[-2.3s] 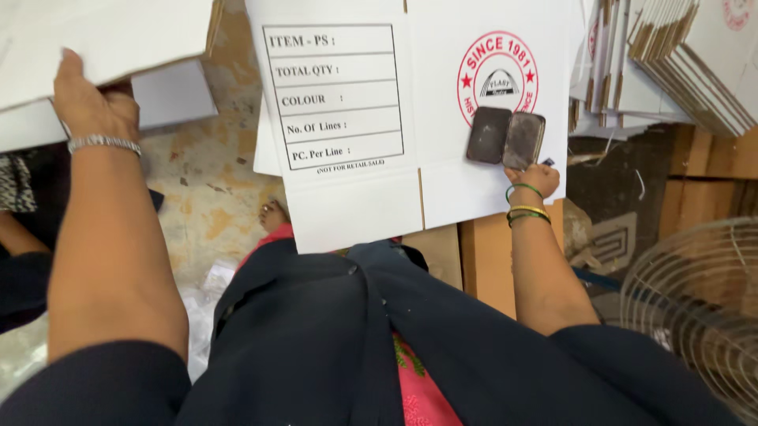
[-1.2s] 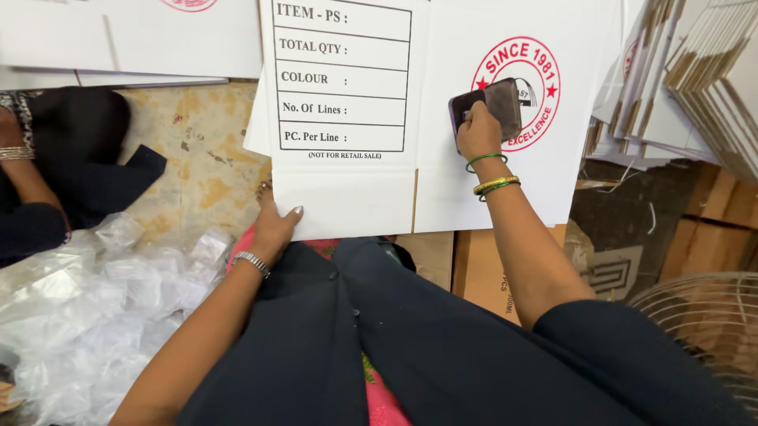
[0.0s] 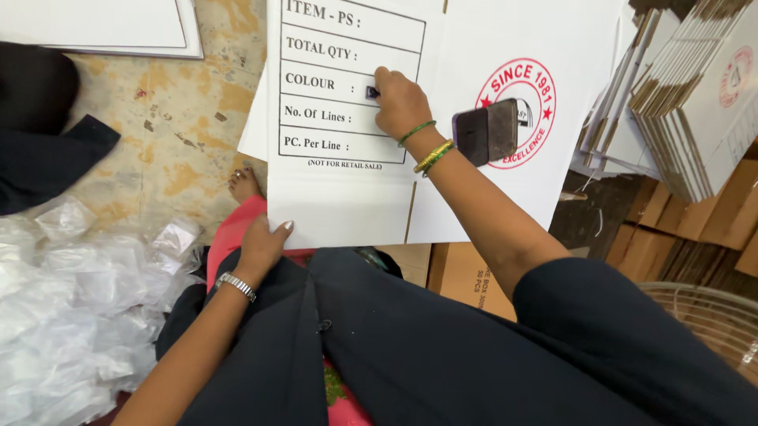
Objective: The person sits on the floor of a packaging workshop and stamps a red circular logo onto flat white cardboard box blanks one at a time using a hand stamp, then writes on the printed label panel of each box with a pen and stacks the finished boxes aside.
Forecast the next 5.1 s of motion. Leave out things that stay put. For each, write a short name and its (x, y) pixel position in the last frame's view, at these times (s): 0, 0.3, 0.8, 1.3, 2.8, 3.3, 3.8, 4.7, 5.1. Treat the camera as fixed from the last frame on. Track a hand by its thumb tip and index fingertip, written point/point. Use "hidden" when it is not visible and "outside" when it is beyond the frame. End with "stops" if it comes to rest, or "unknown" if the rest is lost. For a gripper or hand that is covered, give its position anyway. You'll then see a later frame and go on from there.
open metal ink pad tin: (486, 133) (486, 133) (469, 120) (513, 125) (483, 136) (483, 136) (483, 136) (476, 134) (467, 130)
small dark hand stamp: (374, 91) (384, 67) (510, 126) (557, 152) (456, 140) (451, 147) (370, 72) (531, 120) (513, 109)
flat white box blank: (434, 92) (434, 92) (429, 89) (283, 80) outside stops
flat white box blank: hidden hidden hidden (434, 91) (434, 91) (434, 91) (434, 91) (440, 90) (446, 81)
left hand: (290, 222)/(280, 220) (283, 222)/(280, 215) (271, 209)/(260, 195) (230, 190)/(232, 171) (262, 178)/(240, 162) (286, 204)/(246, 177) (295, 212)/(252, 189) (283, 205)/(257, 196) (280, 192)/(270, 182)
right hand: (382, 101)/(383, 91) (407, 67)/(401, 59) (504, 122)/(507, 125) (544, 149)/(543, 149) (461, 147)/(466, 139) (453, 147)/(456, 143) (386, 77)/(380, 68) (512, 122)/(518, 117) (500, 113)/(503, 115)

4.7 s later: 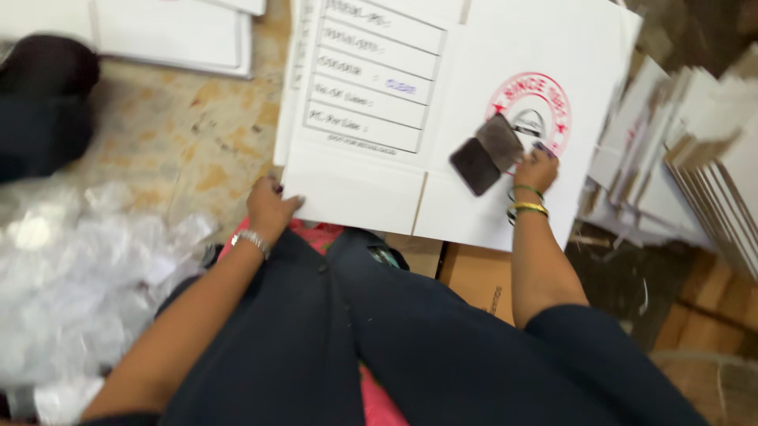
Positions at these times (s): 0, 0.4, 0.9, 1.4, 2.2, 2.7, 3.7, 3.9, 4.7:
open metal ink pad tin: (487, 154) (477, 149) (493, 137) (495, 146) (493, 157) (484, 150) stops
small dark hand stamp: (544, 149) (525, 137) (544, 153) (547, 169) (539, 191) (488, 158) (396, 85) (393, 93) (454, 78)
flat white box blank: (448, 104) (449, 89) (295, 44) outside outside outside outside outside hidden
left hand: (302, 200)/(281, 189) (299, 182)/(293, 174) (216, 135)/(202, 125) outside (271, 127)/(267, 125) (306, 186)/(277, 158) (312, 191)/(285, 162) (312, 196)/(288, 167) (301, 198)/(281, 187)
right hand: (525, 150)/(532, 146) (513, 140)/(516, 143) (529, 156)/(530, 155) (528, 173)/(531, 170) (522, 182)/(529, 182) (488, 160)/(498, 151) (403, 88)/(406, 85) (399, 94)/(401, 88) (457, 84)/(458, 77)

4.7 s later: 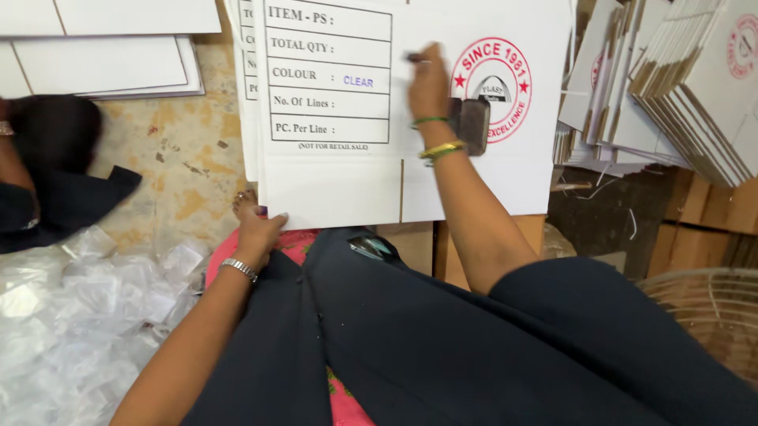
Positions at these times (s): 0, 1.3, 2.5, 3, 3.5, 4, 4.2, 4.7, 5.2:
open metal ink pad tin: (462, 125) (503, 116) (455, 159) (487, 184) (518, 244) (487, 286) (474, 289) (478, 277) (488, 288)
small dark hand stamp: (416, 58) (538, 143) (494, 187) (520, 213) (537, 277) (506, 318) (489, 323) (491, 310) (501, 320)
flat white box blank: (405, 85) (228, 35) outside outside stops
flat white box blank: hidden (402, 82) (402, 82) (402, 82) (402, 82) (402, 82) (402, 82) (423, 68) (381, 71)
left hand: (289, 210)/(267, 203) (205, 130)/(184, 118) outside (296, 180)/(250, 145) (303, 223)/(284, 169) (298, 178)/(328, 164) (249, 172)/(259, 121) (419, 196)/(421, 204) (337, 225)/(345, 224)
right hand: (420, 63)/(419, 57) (520, 139)/(519, 141) (480, 183)/(481, 185) (513, 208)/(513, 208) (533, 269)/(534, 269) (497, 314)/(500, 313) (478, 320)/(482, 319) (482, 307)/(483, 308) (492, 319)/(494, 318)

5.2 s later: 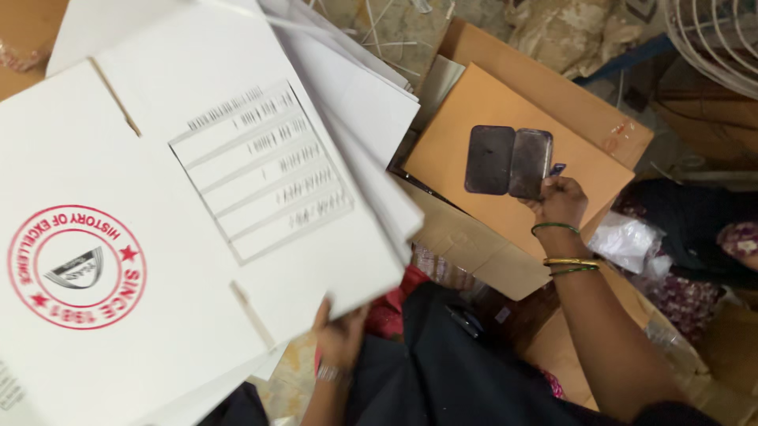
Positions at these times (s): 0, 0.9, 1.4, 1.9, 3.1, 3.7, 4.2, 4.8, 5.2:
open metal ink pad tin: (508, 162) (199, 121) (318, 162) (414, 171) (263, 135) stops
small dark hand stamp: (555, 172) hidden hidden (474, 124) (336, 115) (315, 133) (298, 143) (223, 164) (207, 221)
flat white box blank: (172, 207) (183, 287) (187, 258) hidden (215, 223) (195, 219) stops
left hand: (327, 302)/(337, 285) (198, 421)/(205, 408) (96, 324)/(76, 335) unknown
right hand: (546, 181)/(546, 179) (249, 102)/(247, 107) (365, 157)/(361, 154) (470, 145)/(472, 144) (348, 100)/(339, 100) (321, 118)/(322, 120) (298, 128)/(290, 124) (225, 161)/(224, 151) (203, 212)/(201, 210)

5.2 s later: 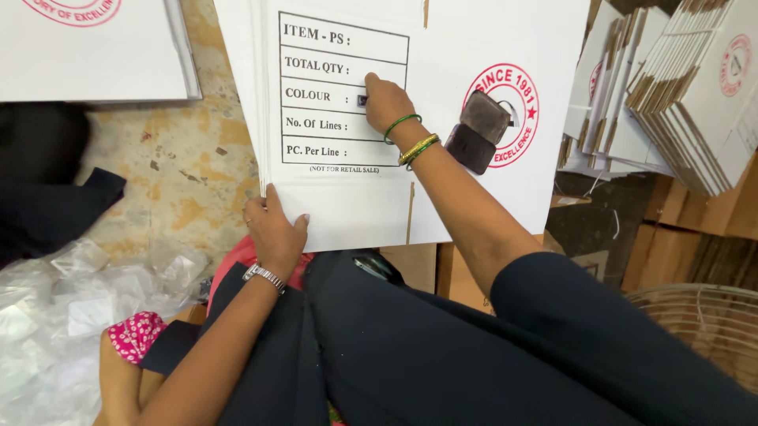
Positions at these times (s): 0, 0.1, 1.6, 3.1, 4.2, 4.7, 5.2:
open metal ink pad tin: (477, 133) (477, 133) (511, 130) (459, 148) (479, 195) (420, 244) (456, 210)
small dark hand stamp: (365, 101) (366, 102) (562, 137) (512, 151) (528, 198) (471, 229) hidden
flat white box blank: (420, 104) (420, 104) (374, 121) (72, 15) hidden hidden hidden
flat white box blanks: hidden hidden (555, 59) (555, 59) (377, 103) (341, 96) (336, 99)
left hand: (305, 217)/(268, 185) (305, 216)/(270, 187) (97, 168)/(84, 173) (216, 59)/(215, 76) (333, 243)/(330, 252) (327, 230)/(331, 230) (317, 234)/(324, 232)
right hand: (374, 95)/(373, 92) (373, 97)/(372, 93) (542, 138)/(548, 134) (500, 148)/(505, 148) (523, 192)/(523, 192) (465, 234)/(464, 234) (503, 219)/(499, 220)

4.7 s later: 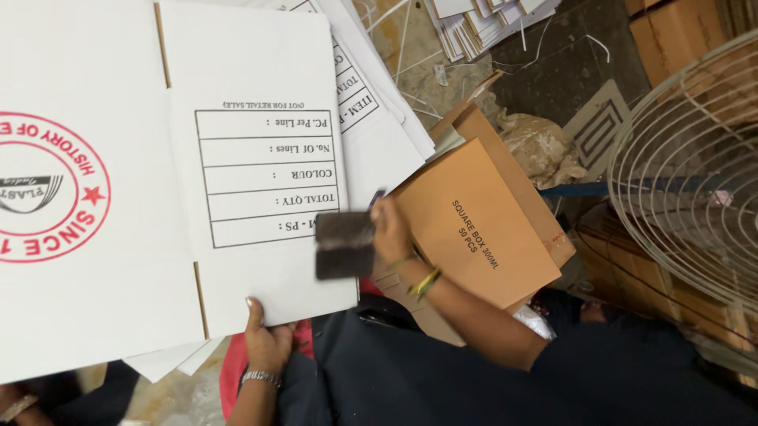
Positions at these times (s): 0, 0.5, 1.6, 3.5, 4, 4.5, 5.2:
open metal ink pad tin: (345, 246) (367, 184) (366, 184) (299, 63) (350, 98) (396, 102) (261, 89)
small dark hand stamp: (378, 198) hidden hidden (327, 44) (378, 63) (426, 54) (279, 127)
flat white box blanks: (160, 178) (154, 184) (130, 174) hidden hidden hidden (187, 127)
left hand: (246, 300)/(265, 290) (241, 309)/(259, 297) (264, 300)/(273, 291) unknown
right hand: (376, 208)/(375, 207) (411, 160)/(410, 163) (398, 146)/(396, 158) (305, 66)/(311, 54) (368, 68)/(368, 61) (422, 83)/(420, 72) (294, 118)/(284, 109)

